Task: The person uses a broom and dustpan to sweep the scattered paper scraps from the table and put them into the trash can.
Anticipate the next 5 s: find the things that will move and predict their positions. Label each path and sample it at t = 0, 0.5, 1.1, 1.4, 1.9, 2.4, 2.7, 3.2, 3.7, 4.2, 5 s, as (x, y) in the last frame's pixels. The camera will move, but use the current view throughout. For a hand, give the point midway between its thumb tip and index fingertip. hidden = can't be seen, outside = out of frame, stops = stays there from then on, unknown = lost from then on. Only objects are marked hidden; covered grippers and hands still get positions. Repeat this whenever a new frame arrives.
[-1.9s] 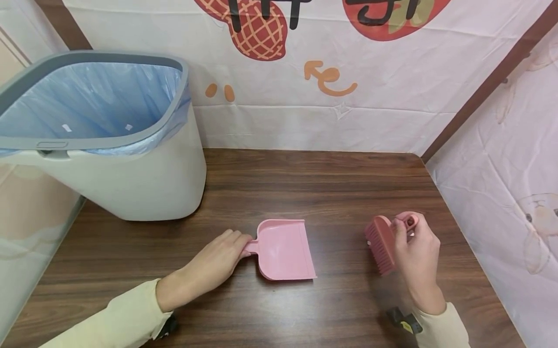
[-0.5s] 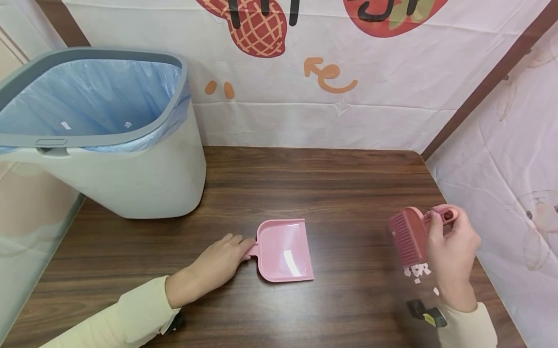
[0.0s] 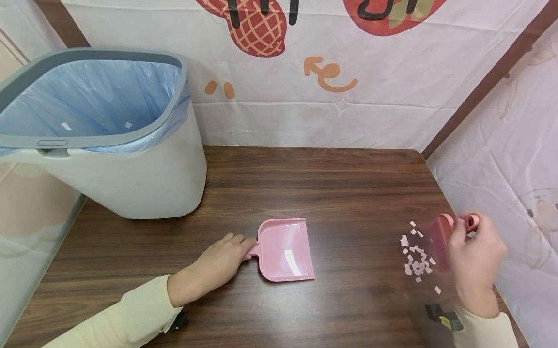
pink hand brush: (446, 235) (466, 242) (438, 245) (423, 242) (398, 238) (417, 227) (435, 222) (437, 219) (419, 221) (400, 229) (376, 235)
pile of paper scraps: (417, 257) (417, 257) (416, 258) (406, 254) (382, 249) (376, 248) (376, 248) (376, 248) (376, 248) (376, 248) (364, 247)
right hand: (451, 218) (455, 233) (432, 225) (418, 219) (397, 215) (422, 206) (437, 201) (433, 203) (414, 209) (397, 215) (371, 216)

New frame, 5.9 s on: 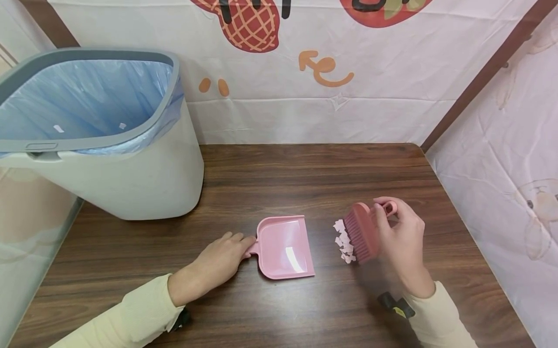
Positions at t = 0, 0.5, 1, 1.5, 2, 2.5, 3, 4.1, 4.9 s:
pink hand brush: (365, 226) (352, 208) (343, 219) (350, 228) (363, 247) (363, 257) (360, 247) (379, 226) (367, 232)
right hand: (365, 202) (349, 204) (346, 220) (354, 225) (365, 234) (358, 240) (356, 233) (382, 205) (362, 216)

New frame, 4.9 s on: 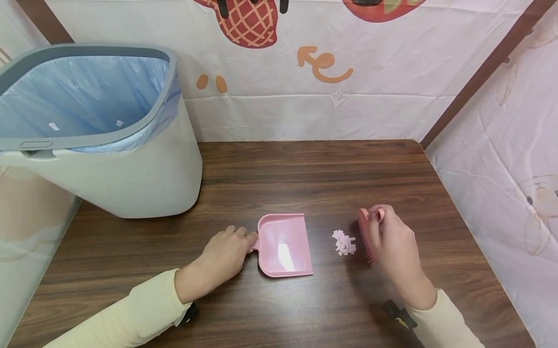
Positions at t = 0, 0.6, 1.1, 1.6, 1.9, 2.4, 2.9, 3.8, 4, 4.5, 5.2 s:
pink hand brush: (367, 229) (350, 233) (339, 231) (328, 232) (319, 235) (304, 236) (311, 229) (347, 225) (358, 224) (369, 224) (369, 224)
pile of paper scraps: (344, 244) (339, 243) (333, 243) (322, 245) (310, 246) (291, 249) (286, 250) (286, 250) (286, 250) (286, 250) (283, 246)
right hand: (362, 214) (345, 216) (331, 214) (321, 213) (313, 213) (299, 217) (311, 210) (350, 205) (362, 203) (373, 204) (372, 203)

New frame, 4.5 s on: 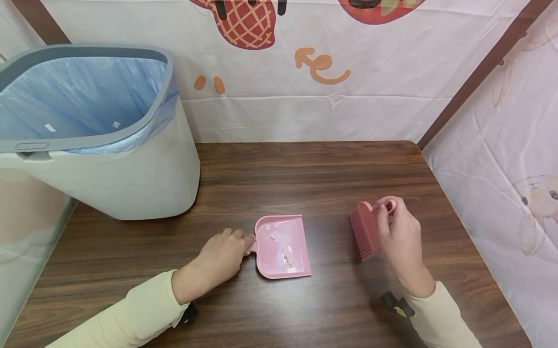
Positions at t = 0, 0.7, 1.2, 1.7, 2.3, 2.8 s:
pink dustpan: (281, 247) (281, 242) (280, 233) (269, 214) (264, 194) (252, 176)
pile of paper scraps: (284, 251) (281, 247) (282, 235) (273, 215) (268, 195) (260, 179)
left hand: (237, 246) (239, 243) (235, 236) (221, 219) (211, 201) (190, 184)

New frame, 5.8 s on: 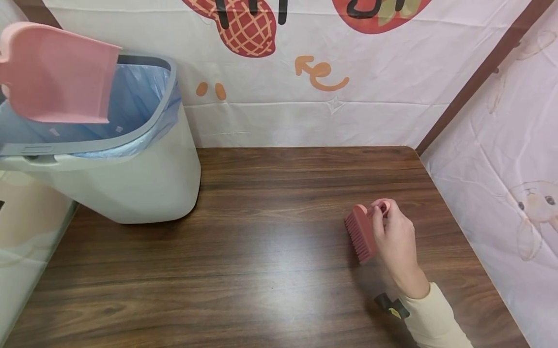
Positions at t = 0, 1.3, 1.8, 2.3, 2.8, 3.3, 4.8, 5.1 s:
pink dustpan: hidden hidden hidden (198, 115) (253, 181) (271, 209) (298, 243) (299, 242)

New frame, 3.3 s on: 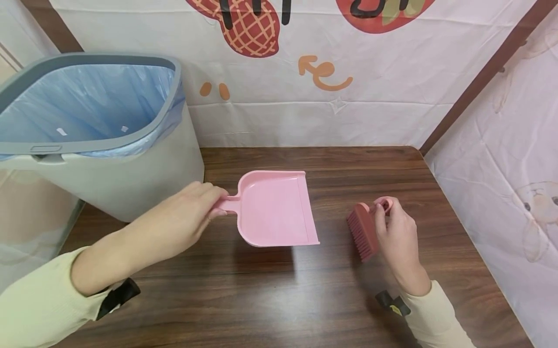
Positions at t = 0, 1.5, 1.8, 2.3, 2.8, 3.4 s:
pink dustpan: (274, 209) (300, 243) (302, 241) stops
pink hand brush: (365, 225) (366, 225) (361, 224) (317, 232) (308, 234) (308, 238)
left hand: (217, 209) (257, 243) (258, 240) stops
right hand: (367, 205) (367, 205) (362, 207) (319, 244) (302, 260) (305, 279)

